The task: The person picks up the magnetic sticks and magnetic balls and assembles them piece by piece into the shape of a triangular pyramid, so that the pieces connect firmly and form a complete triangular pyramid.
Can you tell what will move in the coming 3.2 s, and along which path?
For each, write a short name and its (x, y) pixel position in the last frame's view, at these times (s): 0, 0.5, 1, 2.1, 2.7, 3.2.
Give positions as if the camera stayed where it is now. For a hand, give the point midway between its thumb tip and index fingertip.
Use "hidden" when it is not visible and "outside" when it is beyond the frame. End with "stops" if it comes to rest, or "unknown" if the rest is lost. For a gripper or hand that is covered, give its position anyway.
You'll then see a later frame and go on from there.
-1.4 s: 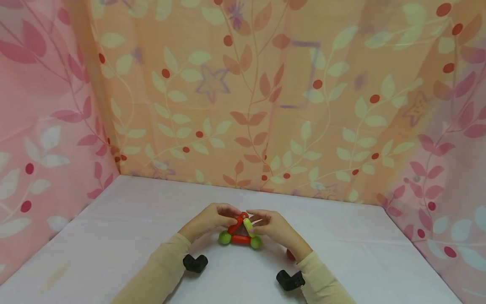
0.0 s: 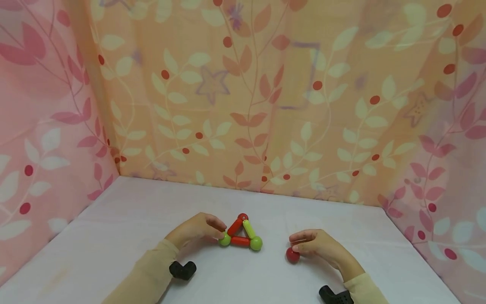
red magnetic ball: (292, 255) (293, 256) (291, 254) (264, 225) (247, 214) (244, 214)
right hand: (290, 245) (289, 252) (289, 250) (263, 220) (246, 210) (243, 210)

